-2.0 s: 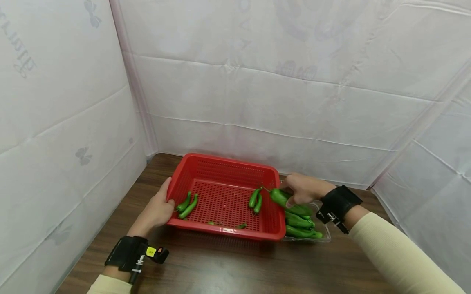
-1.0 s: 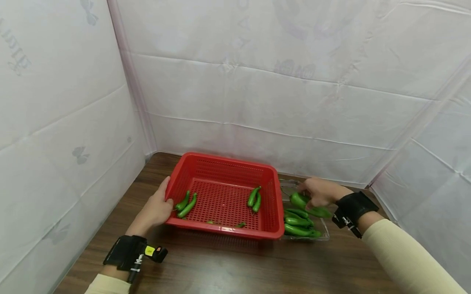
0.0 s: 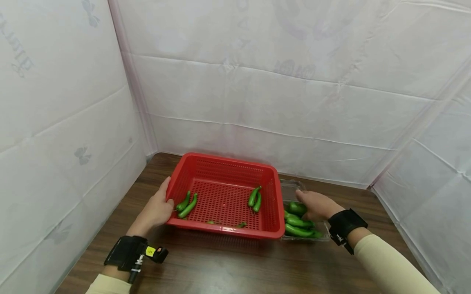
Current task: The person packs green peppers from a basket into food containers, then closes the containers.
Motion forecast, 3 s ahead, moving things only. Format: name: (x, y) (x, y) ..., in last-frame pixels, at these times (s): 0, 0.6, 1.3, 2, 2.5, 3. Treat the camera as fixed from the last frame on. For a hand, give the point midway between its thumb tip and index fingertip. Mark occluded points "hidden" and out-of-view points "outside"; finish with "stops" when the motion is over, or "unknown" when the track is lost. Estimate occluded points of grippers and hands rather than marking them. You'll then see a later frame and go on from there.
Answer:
right hand: (294, 212) (289, 209) (286, 208) (286, 207) (283, 196) unknown

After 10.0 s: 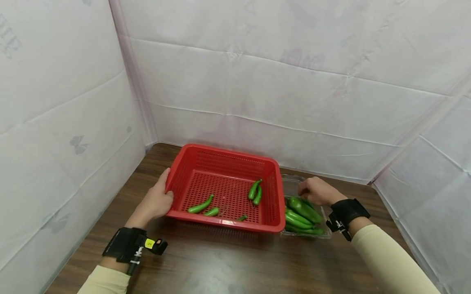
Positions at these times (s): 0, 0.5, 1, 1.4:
right hand: (296, 198) (294, 196) (291, 188) unknown

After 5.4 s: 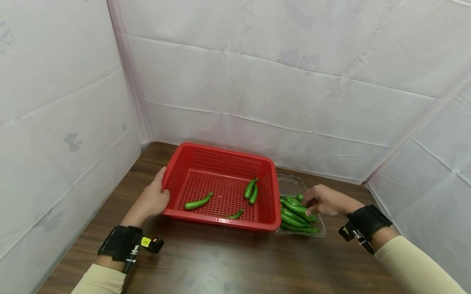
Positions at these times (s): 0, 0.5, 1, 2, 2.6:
slender green pepper: (296, 208) (293, 221) (292, 226) stops
right hand: (299, 214) (297, 230) (295, 230) (286, 211) unknown

